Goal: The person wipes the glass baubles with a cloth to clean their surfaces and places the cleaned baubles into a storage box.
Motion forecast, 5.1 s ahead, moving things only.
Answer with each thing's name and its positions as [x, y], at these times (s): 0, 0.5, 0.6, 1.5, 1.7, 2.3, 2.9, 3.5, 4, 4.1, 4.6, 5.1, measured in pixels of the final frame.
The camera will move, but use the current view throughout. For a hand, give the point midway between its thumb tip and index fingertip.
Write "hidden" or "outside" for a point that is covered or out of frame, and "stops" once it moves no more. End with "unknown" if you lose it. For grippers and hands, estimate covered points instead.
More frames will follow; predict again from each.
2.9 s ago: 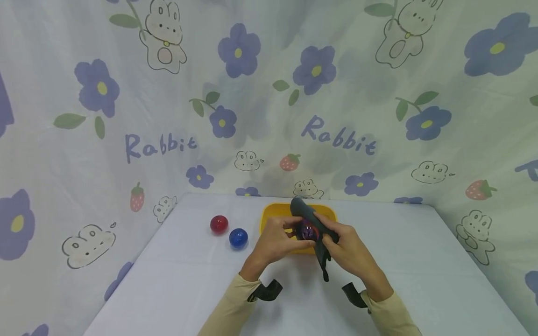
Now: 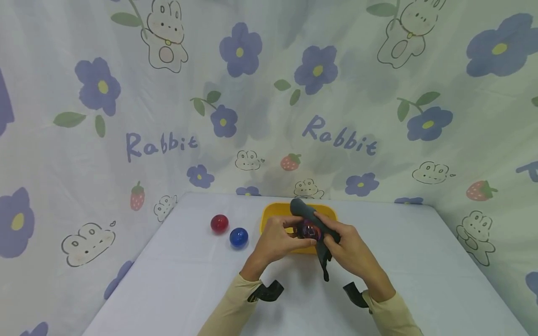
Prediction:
purple glass bauble: [310, 231] [311, 229] [311, 229] [305, 222] [306, 224] [310, 232] [313, 232] [309, 226] [307, 222] stops
left hand: [304, 233] [303, 230] [303, 228] [298, 222] [300, 225] [305, 235] [305, 234] [302, 226] [299, 221] stops

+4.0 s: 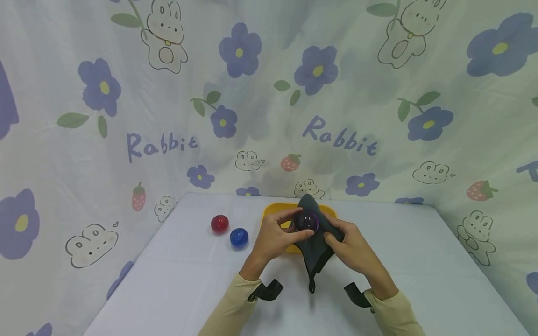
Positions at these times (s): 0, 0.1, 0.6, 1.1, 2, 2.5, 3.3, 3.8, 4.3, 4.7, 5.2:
purple glass bauble: [308, 222] [307, 221] [307, 222] [307, 222] [297, 216] [291, 212] [283, 215] [281, 219] [282, 222] [283, 226] [284, 228]
dark gray cloth: [318, 238] [318, 238] [320, 237] [323, 235] [328, 224] [334, 217] [339, 214] stops
left hand: [299, 222] [299, 222] [298, 223] [297, 224] [289, 218] [282, 214] [274, 216] [273, 219] [276, 223] [277, 229] [278, 234]
right hand: [314, 225] [314, 225] [316, 226] [318, 223] [334, 210] [344, 206] [351, 203] stops

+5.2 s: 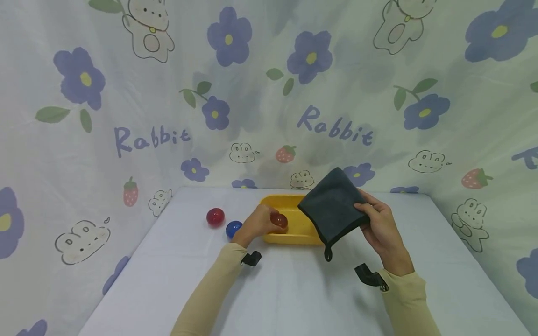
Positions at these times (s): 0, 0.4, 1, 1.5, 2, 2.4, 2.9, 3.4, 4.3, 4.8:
blue glass bauble: [234, 230] [234, 230] [234, 230] [234, 230] [234, 230] [235, 230] [237, 230] [244, 226] [278, 215] [299, 214]
dark gray cloth: [334, 206] [333, 207] [334, 206] [334, 206] [334, 206] [333, 206] [333, 207] [333, 208] [330, 209] [324, 211]
left hand: [274, 227] [273, 225] [259, 206] [233, 213] [226, 226] [226, 229] [228, 232] [237, 228] [270, 219] [293, 217]
right hand: [346, 196] [345, 196] [346, 195] [346, 195] [346, 195] [345, 195] [344, 195] [345, 195] [339, 195] [329, 199]

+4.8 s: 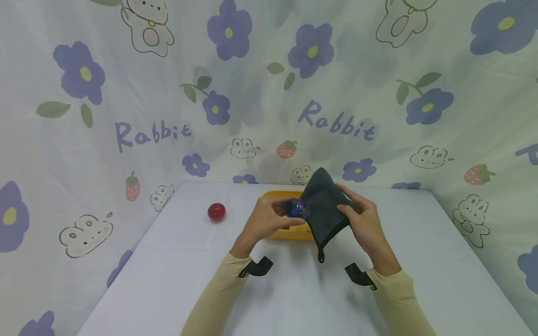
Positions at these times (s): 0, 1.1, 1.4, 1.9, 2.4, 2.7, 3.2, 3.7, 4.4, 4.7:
dark gray cloth: [324, 207] [317, 213] [316, 214] [315, 213] [315, 213] [318, 217] [316, 223] [317, 220] [317, 212] [320, 216]
left hand: [294, 213] [298, 212] [296, 211] [297, 211] [301, 217] [299, 218] [298, 211] [296, 209] [304, 219] [303, 219]
right hand: [330, 195] [306, 203] [307, 208] stops

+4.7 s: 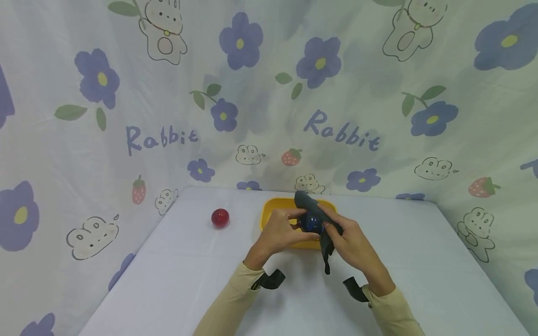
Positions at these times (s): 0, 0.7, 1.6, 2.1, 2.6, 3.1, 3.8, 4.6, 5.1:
left hand: [307, 226] [305, 220] [302, 216] [307, 226] [307, 228] [306, 226] [302, 217] [303, 217] [309, 228]

